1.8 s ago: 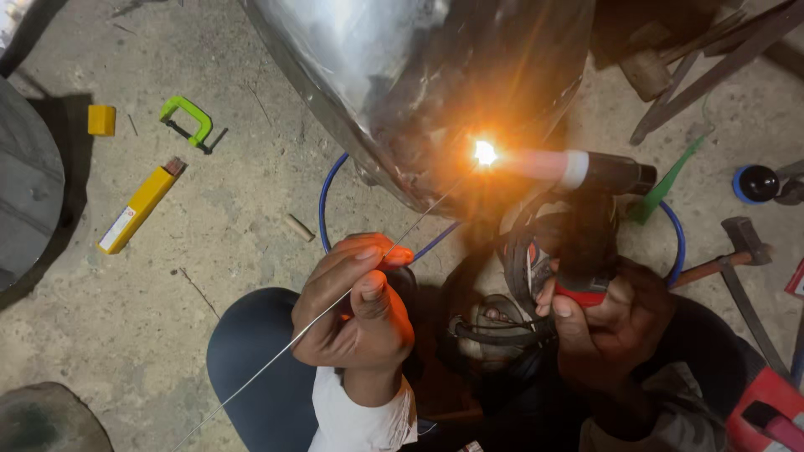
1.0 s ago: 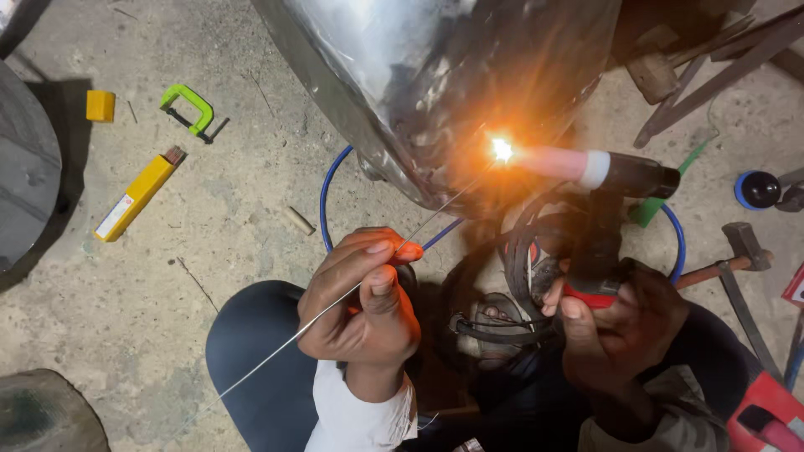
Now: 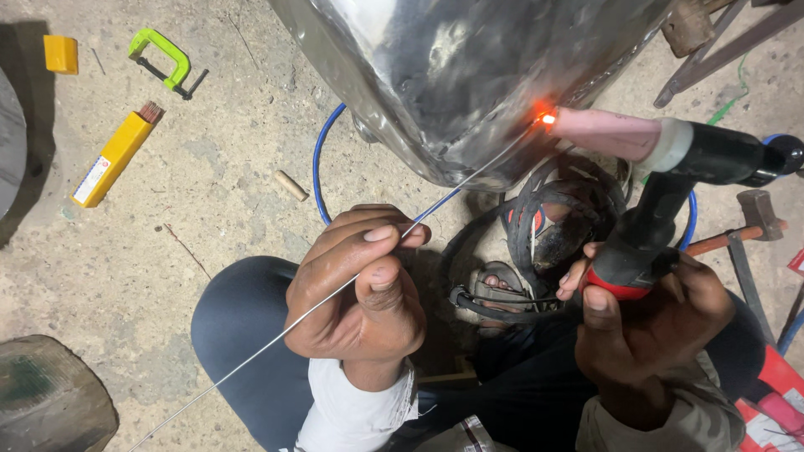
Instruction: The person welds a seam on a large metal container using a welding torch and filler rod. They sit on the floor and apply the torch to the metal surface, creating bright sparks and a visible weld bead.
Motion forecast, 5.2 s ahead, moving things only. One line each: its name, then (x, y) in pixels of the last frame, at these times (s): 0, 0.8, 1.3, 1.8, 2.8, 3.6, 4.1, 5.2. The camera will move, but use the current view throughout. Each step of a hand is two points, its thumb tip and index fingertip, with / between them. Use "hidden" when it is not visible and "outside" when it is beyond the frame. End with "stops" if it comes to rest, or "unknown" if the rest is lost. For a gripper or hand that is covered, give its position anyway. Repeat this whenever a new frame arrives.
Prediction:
TIG welding torch with pink nozzle: (662, 197) (661, 203) (666, 205) (651, 214) (623, 232) (605, 209) (607, 207) (613, 211)
thin metal filler rod: (339, 290) (344, 287) (348, 285) (351, 286) (360, 296) (350, 275) stops
left hand: (383, 266)/(379, 230) (388, 265)/(382, 229) (401, 259)/(389, 226) (403, 245)/(394, 215) (380, 292)/(373, 249) (383, 268)/(378, 228) (385, 264)/(383, 231) (394, 245)/(386, 217)
right hand: (593, 291)/(674, 266) (590, 287)/(671, 270) (594, 291)/(676, 274) (586, 287)/(651, 264) (539, 292)/(619, 269) (509, 259)/(580, 243) (515, 258)/(587, 245) (523, 264)/(595, 250)

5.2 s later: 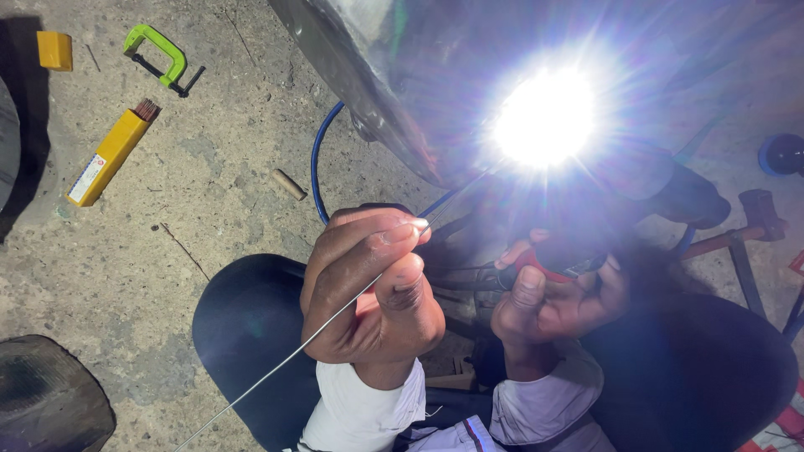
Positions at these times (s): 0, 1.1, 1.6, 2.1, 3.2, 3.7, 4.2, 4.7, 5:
thin metal filler rod: (358, 296) (367, 297) (367, 296) (365, 296) (376, 296) (379, 291) (376, 301) (381, 299) (383, 301)
left hand: (407, 261)/(397, 231) (423, 265)/(405, 229) (421, 260)/(406, 227) (421, 254)/(407, 227) (437, 259)/(416, 226) (429, 264)/(411, 228) (432, 258)/(416, 233) (439, 258)/(419, 226) (443, 263)/(422, 231)

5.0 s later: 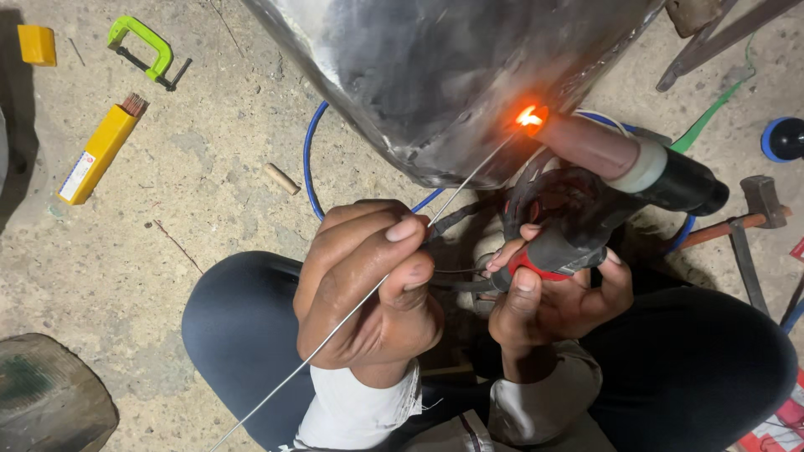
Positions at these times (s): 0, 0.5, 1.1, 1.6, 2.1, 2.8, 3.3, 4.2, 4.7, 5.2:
TIG welding torch with pink nozzle: (611, 208) (578, 242) (573, 241) (560, 209) (610, 222) (613, 189) (618, 191) (620, 196) stops
thin metal filler rod: (366, 299) (334, 237) (319, 226) (271, 261) (275, 319) (342, 299) (336, 297) (342, 295) (344, 289) (350, 294)
left hand: (426, 259)/(406, 225) (310, 258)/(338, 234) (259, 244)/(307, 232) (279, 277)/(307, 249) (290, 329)/(294, 277) (404, 258)/(391, 218) (404, 256)/(394, 218) (415, 243)/(400, 209) stops
right hand: (522, 269)/(601, 253) (522, 283)/(598, 254) (535, 294)/(601, 240) (533, 291)/(619, 212) (548, 276)/(634, 252) (547, 265)/(617, 234) (547, 264)/(619, 242) (544, 266)/(622, 248) stops

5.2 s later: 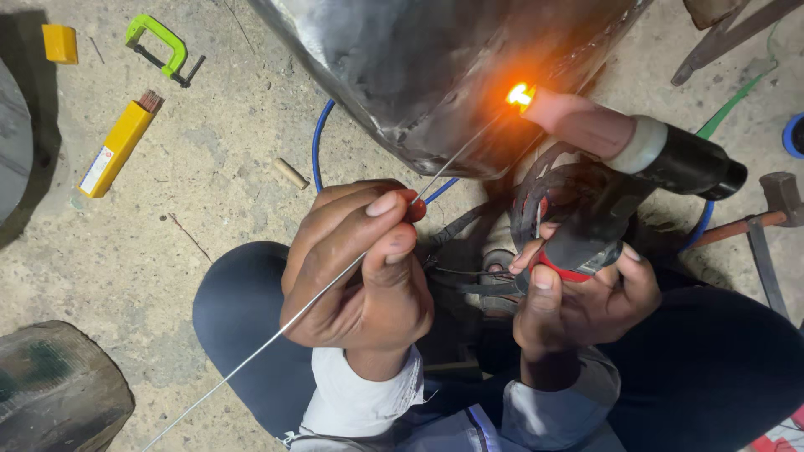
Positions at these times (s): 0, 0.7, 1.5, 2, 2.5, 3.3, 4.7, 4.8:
TIG welding torch with pink nozzle: (618, 197) (616, 191) (619, 195) (618, 198) (618, 199) (645, 169) (627, 195) (627, 194)
thin metal filler rod: (333, 284) (338, 280) (336, 283) (343, 283) (348, 281) (365, 262) (586, 205) (584, 194)
left hand: (401, 231)/(385, 200) (393, 244)/(382, 206) (392, 234)/(384, 204) (404, 238)/(388, 205) (406, 232)/(392, 207) (431, 244)/(403, 223) (695, 156)/(737, 60) (727, 136)/(738, 43)
right hand: (543, 269)/(623, 248) (542, 266)/(612, 244) (541, 267)/(619, 244) (541, 268)/(618, 247) (540, 269)/(619, 250) (560, 267)/(624, 237) (557, 260)/(624, 237) (557, 261)/(624, 238)

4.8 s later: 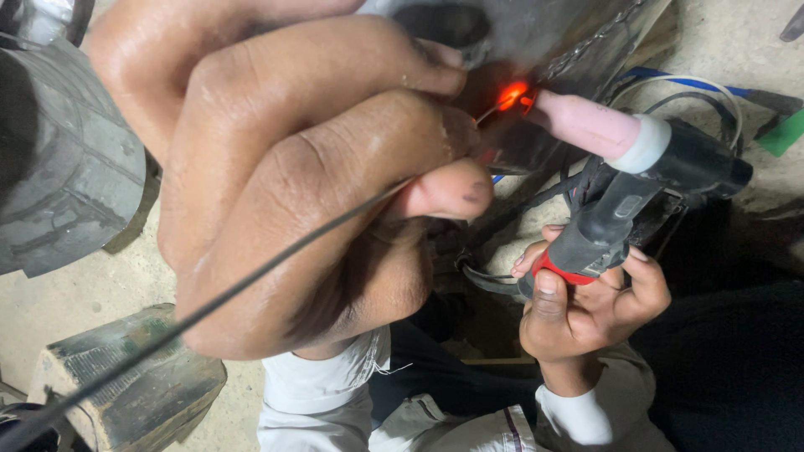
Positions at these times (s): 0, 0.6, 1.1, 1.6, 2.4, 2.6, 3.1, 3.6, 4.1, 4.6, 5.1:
thin metal filler rod: (308, 237) (305, 232) (342, 257) (357, 264) (352, 258) (370, 268) (377, 283) (408, 282) (371, 283) (356, 284) (368, 273)
left hand: (473, 181)/(465, 98) (496, 177)/(485, 102) (509, 180)/(491, 104) (522, 169)/(502, 86) (531, 246)/(528, 174) (517, 183)/(505, 106) (562, 173)/(554, 80) (582, 184)/(584, 88) (563, 177)/(567, 72) (533, 169)/(539, 60) (526, 192)/(532, 75)

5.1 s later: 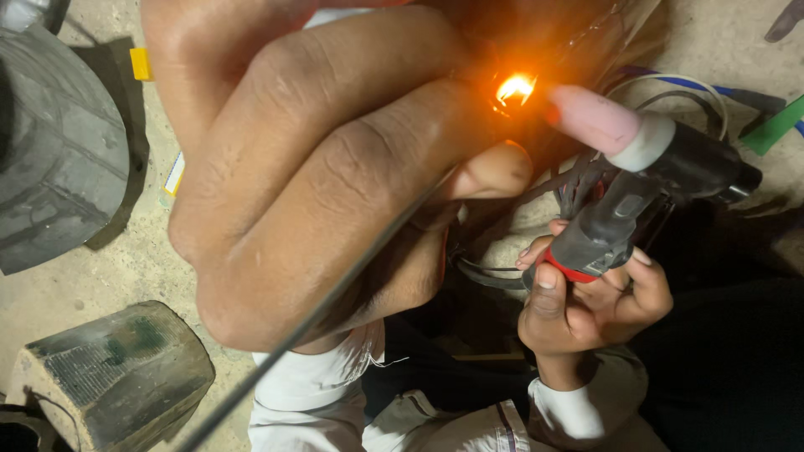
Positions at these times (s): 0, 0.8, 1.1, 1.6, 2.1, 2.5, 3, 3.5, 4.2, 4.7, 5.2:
TIG welding torch with pink nozzle: (627, 201) (628, 211) (629, 207) (620, 205) (626, 208) (626, 207) (629, 187) (649, 172) (633, 169) stops
thin metal filler rod: (362, 264) (388, 292) (390, 288) (352, 298) (379, 292) (383, 279) (251, 226) (209, 83) (331, 91) (354, 52) (332, 74)
left hand: (525, 175)/(531, 51) (514, 197)/(538, 66) (490, 196)/(520, 61) (549, 175)/(494, 58) (571, 223)/(546, 77) (507, 217)/(491, 115) (400, 240)/(371, 136) (272, 194)/(280, 135) (370, 135)/(375, 142) (408, 72)/(404, 109) (439, 119)/(431, 110)
right hand: (544, 268)/(623, 253) (548, 272)/(627, 257) (547, 271)/(631, 252) (547, 270)/(625, 250) (547, 273)/(626, 254) (547, 272)/(630, 253) (549, 264)/(628, 245) (562, 260)/(633, 241) (557, 261)/(627, 239) (559, 262)/(628, 240) (563, 260)/(637, 237)

